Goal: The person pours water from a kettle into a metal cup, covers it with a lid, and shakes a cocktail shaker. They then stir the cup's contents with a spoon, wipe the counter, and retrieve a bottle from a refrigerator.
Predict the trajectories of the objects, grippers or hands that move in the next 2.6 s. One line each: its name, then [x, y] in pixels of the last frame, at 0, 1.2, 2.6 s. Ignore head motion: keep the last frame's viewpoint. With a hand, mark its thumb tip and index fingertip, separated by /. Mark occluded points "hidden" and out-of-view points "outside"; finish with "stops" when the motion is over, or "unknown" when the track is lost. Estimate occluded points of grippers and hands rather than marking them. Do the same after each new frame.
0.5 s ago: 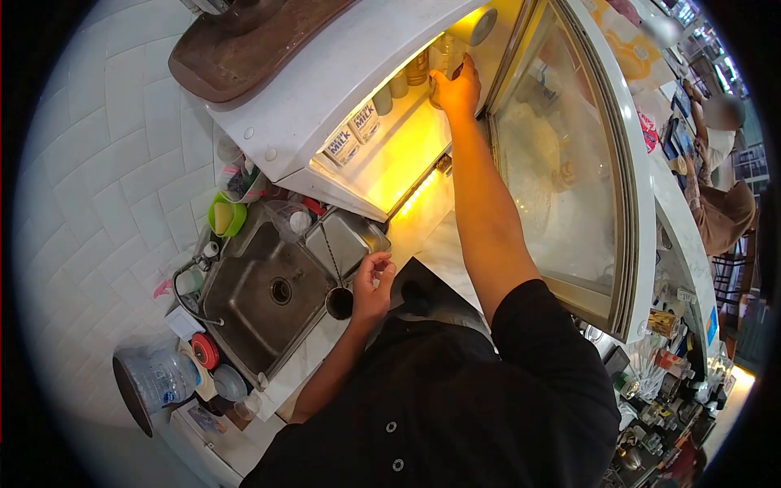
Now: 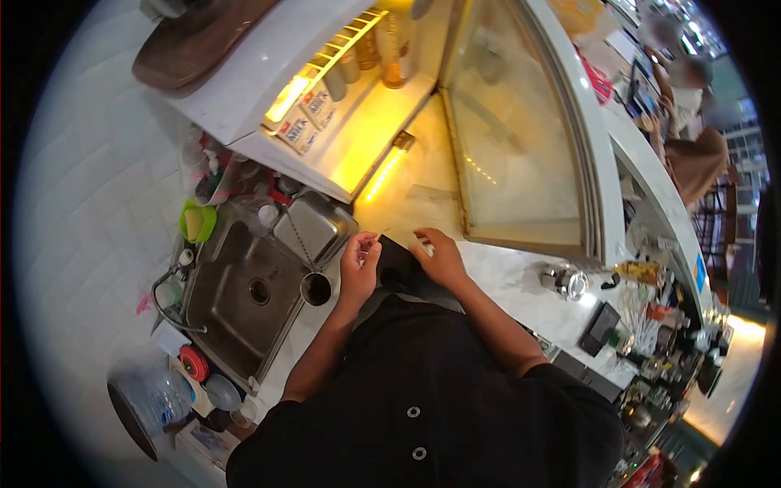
glass refrigerator door: [527, 134] [495, 142] [525, 151]
bottle of yellow liquid with gray cap: hidden [556, 140] [390, 186]
left hand: [378, 245]/[375, 236] [441, 259]/[439, 252] [381, 236]/[373, 212]
right hand: [413, 246]/[419, 229] [555, 133]/[567, 128] [392, 176]/[406, 153]

